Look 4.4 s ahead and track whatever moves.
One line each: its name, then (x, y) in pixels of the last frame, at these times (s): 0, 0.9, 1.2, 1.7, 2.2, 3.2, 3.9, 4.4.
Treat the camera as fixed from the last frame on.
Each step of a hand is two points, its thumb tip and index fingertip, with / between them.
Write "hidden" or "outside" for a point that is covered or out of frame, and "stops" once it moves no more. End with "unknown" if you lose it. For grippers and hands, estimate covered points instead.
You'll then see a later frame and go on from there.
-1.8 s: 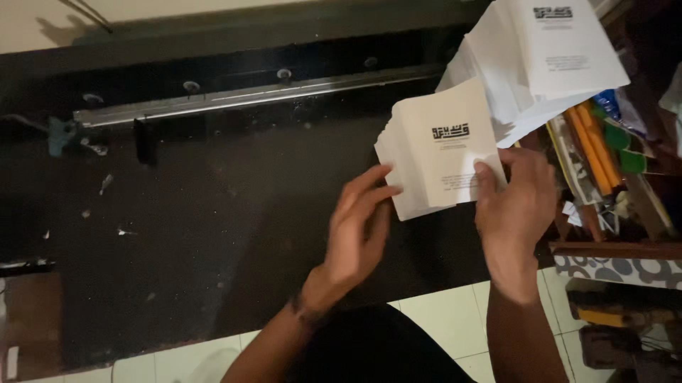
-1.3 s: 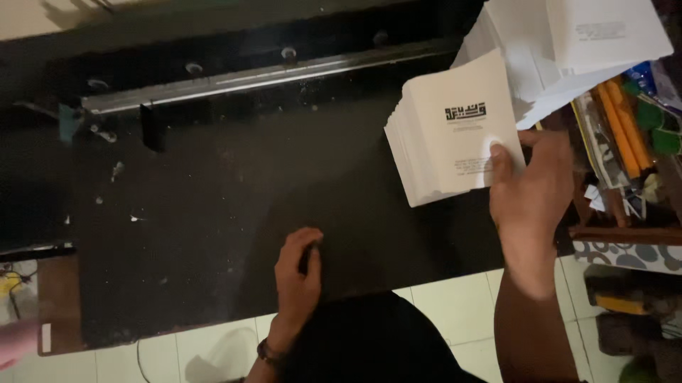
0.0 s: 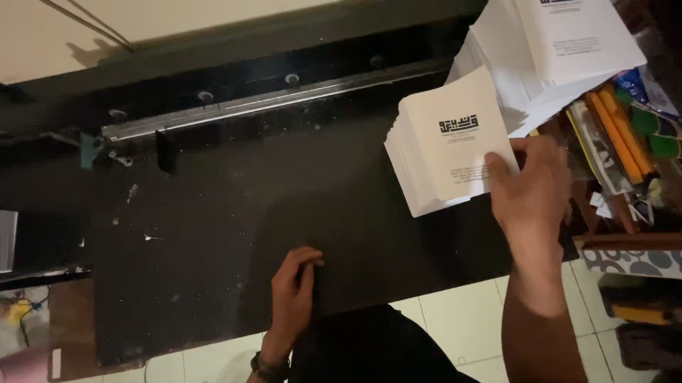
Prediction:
bundle of sheets with logo cover page: (461, 136) (307, 210) (306, 211) (306, 214) (319, 220) (202, 174) (179, 148) (185, 148)
left hand: (309, 262)/(321, 255) (287, 214)/(289, 206) (297, 216)/(287, 209) (289, 218)/(288, 214) (294, 224)/(294, 224) (175, 204)/(171, 186) (170, 179)/(179, 176) (179, 184)/(184, 173)
right hand: (495, 156)/(512, 151) (333, 219)/(350, 202) (312, 216)/(330, 210) (313, 219)/(325, 213) (319, 226)/(327, 217) (237, 189)/(247, 160) (213, 162)/(230, 137) (220, 169)/(233, 140)

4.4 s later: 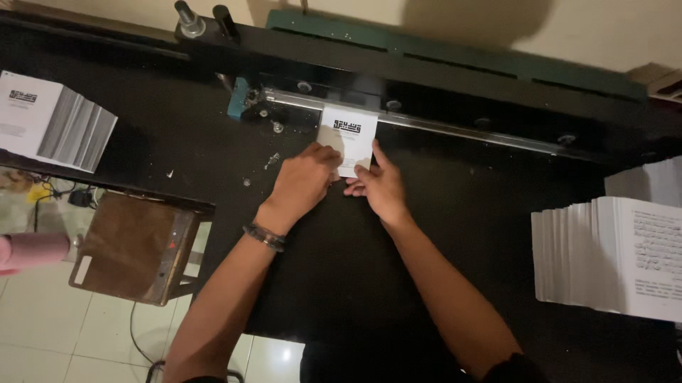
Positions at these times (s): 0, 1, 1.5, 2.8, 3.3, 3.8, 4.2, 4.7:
bundle of sheets with logo cover page: (346, 140) (314, 220) (289, 215) stops
bundle of printed pages: (654, 259) (654, 259) (649, 258) (546, 269) (434, 276) (443, 280) (415, 256) (378, 196)
left hand: (331, 175)/(338, 166) (295, 219)/(292, 210) (322, 236)/(328, 217) (455, 298)/(453, 247) (417, 281)/(411, 266) (422, 276)/(419, 275) (392, 264)/(394, 255) (342, 205)/(335, 185)
right hand: (356, 168)/(373, 143) (453, 263)/(448, 240) outside (573, 292)/(598, 287) (431, 284)/(459, 274) (424, 276)/(446, 277) (416, 283)/(423, 259) (388, 217)/(409, 190)

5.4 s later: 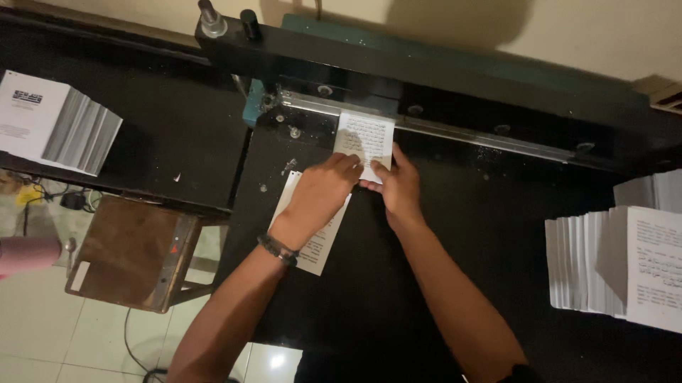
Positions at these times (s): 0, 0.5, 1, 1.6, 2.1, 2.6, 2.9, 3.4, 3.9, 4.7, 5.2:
bundle of printed pages: (364, 146) (363, 146) (363, 148) (386, 167) (322, 234) (301, 224) (283, 233) stops
bundle of printed pages: (658, 267) (658, 267) (658, 267) (658, 267) (658, 267) (658, 267) (658, 267) (654, 267) (661, 263) (448, 266) (446, 282)
left hand: (352, 173)/(359, 173) (353, 180)/(357, 176) (356, 182)/(358, 175) (376, 207)/(380, 182) (298, 225)/(305, 213) (281, 220)/(272, 204) (259, 234)/(251, 218) (407, 296)/(420, 283) (410, 290)/(421, 283) (429, 275)/(431, 264) (434, 290)/(429, 283)
right hand: (371, 159)/(392, 140) (376, 174)/(391, 153) (375, 176)/(390, 155) (399, 193)/(409, 177) (354, 292)/(351, 264) (321, 274)/(329, 234) (413, 284)/(400, 257) outside outside (455, 289)/(469, 263) (445, 290)/(464, 285)

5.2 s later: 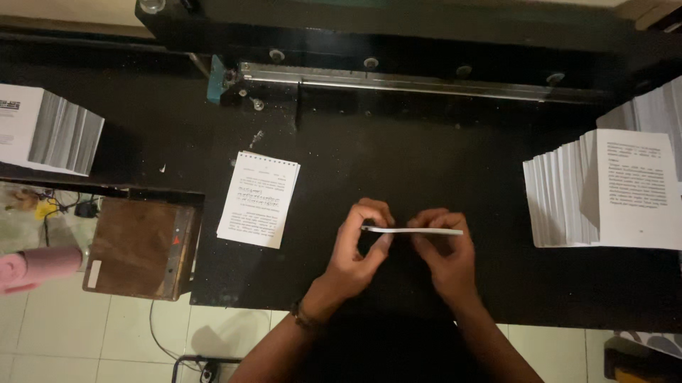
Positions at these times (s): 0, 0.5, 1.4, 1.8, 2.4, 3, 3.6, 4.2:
bundle of printed pages: (413, 230) (409, 221) (326, 115) (328, 112) (327, 114) (283, 209) (256, 204) (256, 207)
left hand: (391, 233)/(386, 226) (382, 225)/(383, 223) (339, 228)/(340, 210) (341, 233)/(344, 216) (362, 205)/(367, 191) (266, 200)/(266, 183) (294, 203)/(222, 168) (314, 202)/(299, 178)
right hand: (413, 238)/(430, 230) (411, 244)/(415, 230) (338, 137)/(353, 111) (340, 128)/(356, 106) (338, 130)/(359, 107) (338, 274)/(329, 239) outside (674, 209)/outside

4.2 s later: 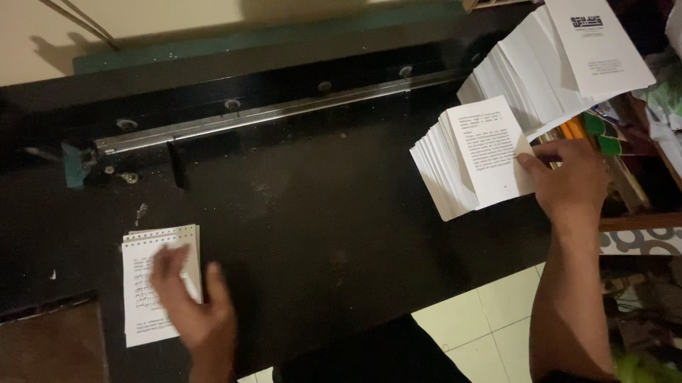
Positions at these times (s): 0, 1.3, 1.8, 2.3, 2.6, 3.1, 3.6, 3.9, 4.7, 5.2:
bundle of printed pages: (491, 150) (324, 258) (331, 257) (276, 218) (223, 169) (209, 155) (208, 158) (244, 181) (177, 274) (167, 285)
left hand: (210, 266)/(184, 249) (291, 271)/(286, 269) (300, 265)/(302, 263) (242, 277)/(220, 260) (253, 285)/(256, 266) (261, 285)/(265, 270) (262, 283)/(266, 270) (246, 262)/(246, 244) (193, 260)/(83, 267) (215, 268)/(111, 260)
right hand: (525, 158)/(534, 152) (328, 263)/(342, 252) (324, 259)/(331, 251) (297, 236)/(304, 202) (241, 184)/(254, 153) (227, 169)/(236, 141) (226, 171)/(239, 144) (263, 199)/(270, 176) (458, 212)/(446, 192) (516, 153)/(522, 153)

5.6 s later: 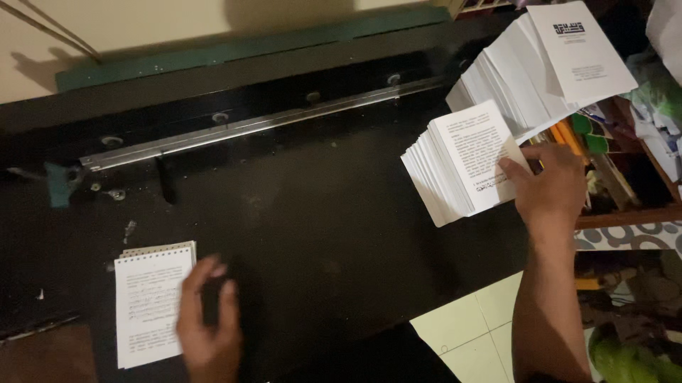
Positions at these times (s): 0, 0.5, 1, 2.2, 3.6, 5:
bundle of printed pages: (483, 155) (348, 232) (328, 263) (279, 239) (204, 172) (156, 306)
left hand: (227, 286)/(213, 261) (308, 267)/(300, 232) (308, 278)/(295, 273) (237, 279)/(204, 267) (255, 294)/(245, 277) (202, 289)/(97, 290)
right hand: (505, 161)/(524, 155) (387, 239)/(397, 230) (317, 275)/(334, 259) (298, 258)/(304, 222) (215, 184)/(226, 156) (520, 165)/(524, 153)

